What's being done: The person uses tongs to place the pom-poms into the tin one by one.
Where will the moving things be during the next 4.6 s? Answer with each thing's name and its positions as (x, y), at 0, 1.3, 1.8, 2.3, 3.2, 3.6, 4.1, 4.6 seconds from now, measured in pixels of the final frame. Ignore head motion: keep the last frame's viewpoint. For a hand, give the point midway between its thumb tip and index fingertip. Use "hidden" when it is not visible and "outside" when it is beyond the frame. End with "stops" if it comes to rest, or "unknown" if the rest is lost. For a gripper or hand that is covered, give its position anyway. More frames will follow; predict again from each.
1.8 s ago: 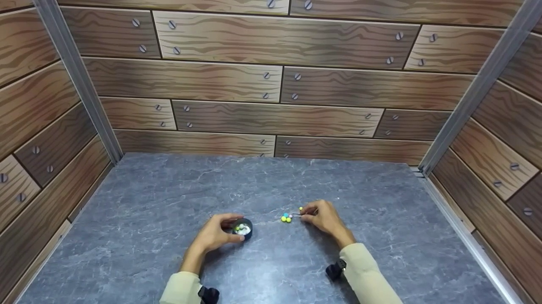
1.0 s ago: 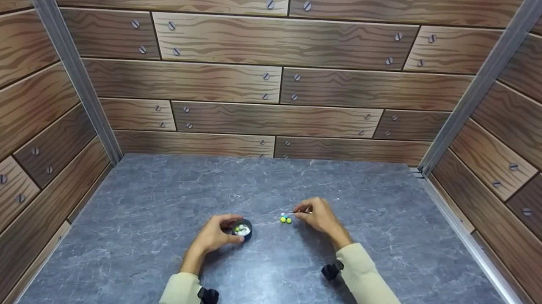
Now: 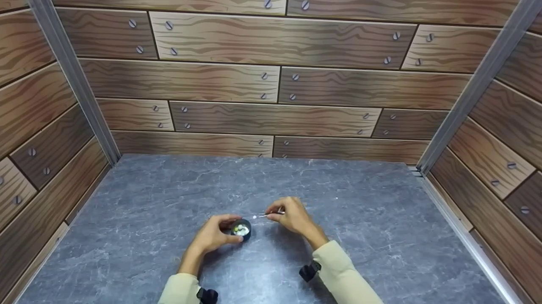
metal tweezers: (268, 215) (269, 216) (299, 205) (312, 206) (312, 210) (312, 210) (307, 209) (292, 209)
small yellow pom-pom: (299, 209) (299, 209) (299, 209) (299, 209) (301, 210) (302, 211) (296, 210) (280, 210)
right hand: (274, 217) (275, 218) (304, 207) (317, 207) (317, 212) (318, 212) (312, 211) (297, 211)

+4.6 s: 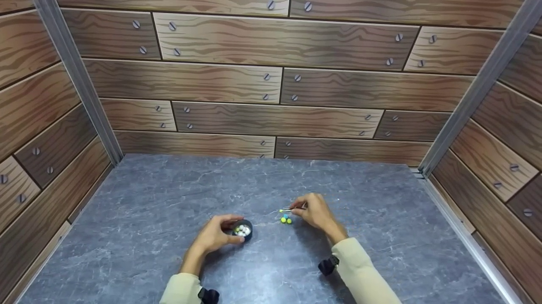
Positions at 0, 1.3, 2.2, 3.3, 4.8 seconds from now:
metal tweezers: (293, 210) (264, 219) (271, 216) (295, 217) (305, 219)
small yellow pom-pom: (281, 211) (252, 223) hidden hidden hidden
right hand: (298, 212) (270, 222) (276, 219) (300, 220) (309, 222)

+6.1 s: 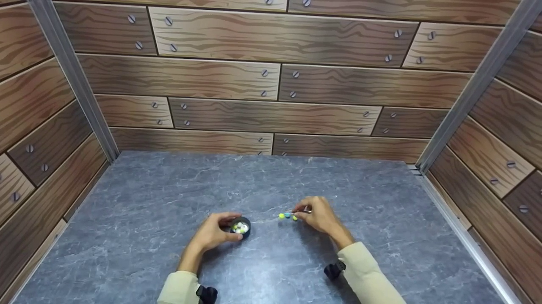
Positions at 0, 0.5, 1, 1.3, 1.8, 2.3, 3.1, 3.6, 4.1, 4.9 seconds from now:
metal tweezers: (296, 213) (272, 214) (254, 217) (254, 219) (264, 217) (285, 211) (307, 214) stops
yellow pom-pom: (281, 215) (258, 218) (241, 222) (235, 229) stops
right hand: (301, 216) (279, 217) (262, 220) (260, 221) (270, 219) (289, 215) (311, 217) stops

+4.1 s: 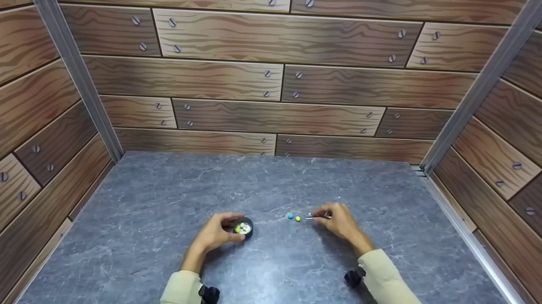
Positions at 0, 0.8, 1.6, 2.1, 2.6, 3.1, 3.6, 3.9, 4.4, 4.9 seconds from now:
metal tweezers: (316, 217) (313, 217) (312, 218) (302, 215) (278, 214) (258, 219) (258, 221) (265, 217) (282, 213) (299, 209)
yellow pom-pom: (298, 219) (298, 219) (298, 219) (287, 217) (262, 216) (243, 224) (242, 231) (242, 231) (242, 231) hidden
right hand: (320, 220) (318, 219) (317, 219) (308, 217) (284, 216) (265, 222) (265, 223) (270, 219) (288, 215) (302, 211)

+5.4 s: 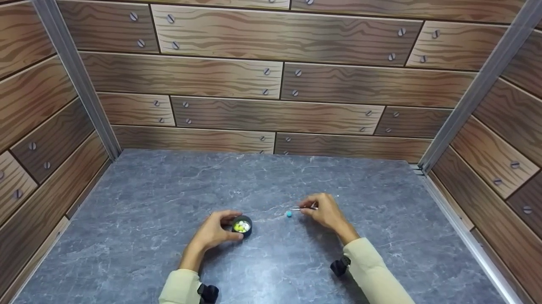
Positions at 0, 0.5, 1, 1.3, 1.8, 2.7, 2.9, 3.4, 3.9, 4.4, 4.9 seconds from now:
metal tweezers: (302, 209) (303, 211) (303, 212) (304, 213) (303, 211) (287, 209) (278, 211) (262, 216) (261, 217) (267, 216) (283, 213)
blue pom-pom: (289, 214) (289, 214) (291, 215) (291, 214) (290, 214) (273, 212) (263, 213) (248, 219) (242, 223) stops
right hand: (307, 211) (308, 214) (308, 215) (308, 216) (308, 215) (291, 212) (283, 214) (268, 218) (267, 220) (273, 218) (288, 215)

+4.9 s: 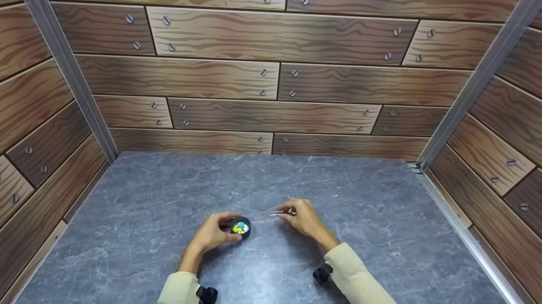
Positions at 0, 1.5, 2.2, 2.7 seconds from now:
metal tweezers: (282, 214) (317, 205) (316, 209) (316, 210)
right hand: (286, 215) (325, 209) (325, 213) (326, 214)

